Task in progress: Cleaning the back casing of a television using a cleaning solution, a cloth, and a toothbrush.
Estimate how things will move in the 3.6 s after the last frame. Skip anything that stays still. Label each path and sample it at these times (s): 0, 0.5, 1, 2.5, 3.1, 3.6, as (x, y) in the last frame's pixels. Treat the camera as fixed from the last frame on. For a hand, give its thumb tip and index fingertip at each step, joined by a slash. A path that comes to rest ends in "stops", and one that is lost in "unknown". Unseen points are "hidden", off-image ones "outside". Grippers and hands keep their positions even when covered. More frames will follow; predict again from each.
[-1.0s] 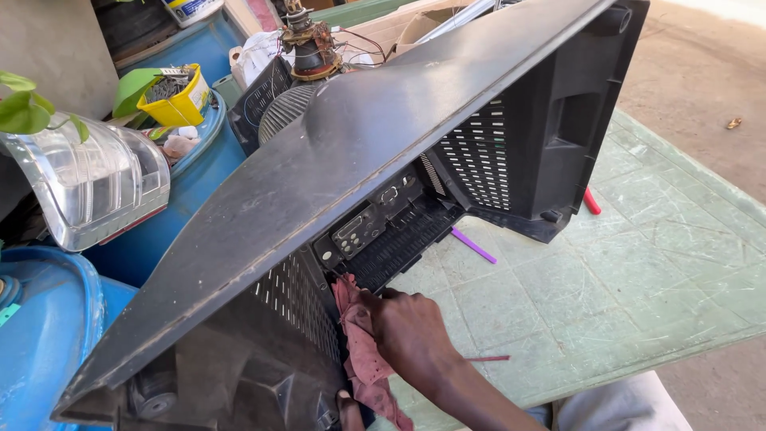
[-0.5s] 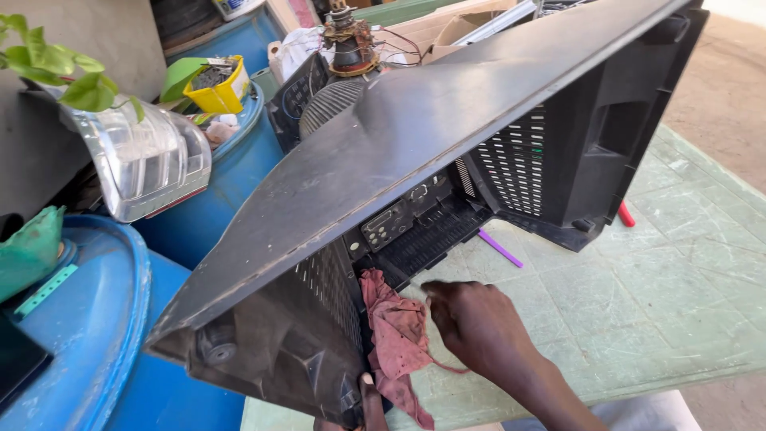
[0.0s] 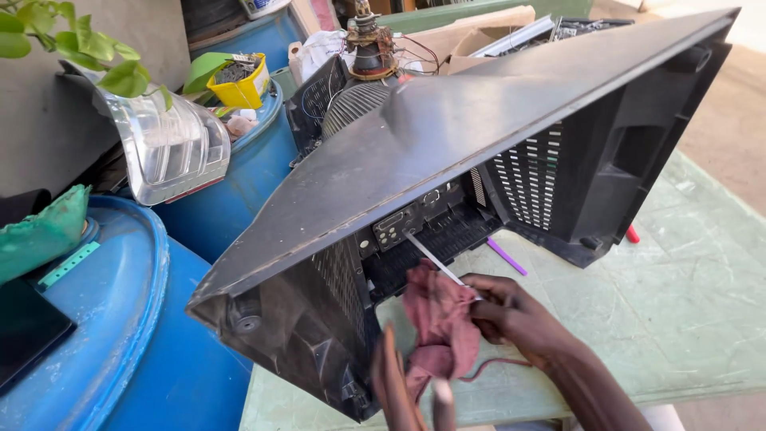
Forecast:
pink cloth: (440, 317) (465, 311) (471, 310) (482, 303) (485, 302) (456, 313)
screwdriver with clear handle: (452, 277) (505, 273) (479, 315) hidden hidden (429, 298)
left hand: (428, 407)/(380, 367) (422, 278)/(421, 256) (425, 281)/(426, 256) (376, 366)/(335, 354) (361, 361)/(331, 358) (362, 361)/(344, 355)
right hand: (472, 315)/(455, 303) (516, 303)/(505, 280) (489, 334)/(472, 303) (409, 307)/(382, 275) (422, 313)/(401, 291) (453, 319)/(419, 288)

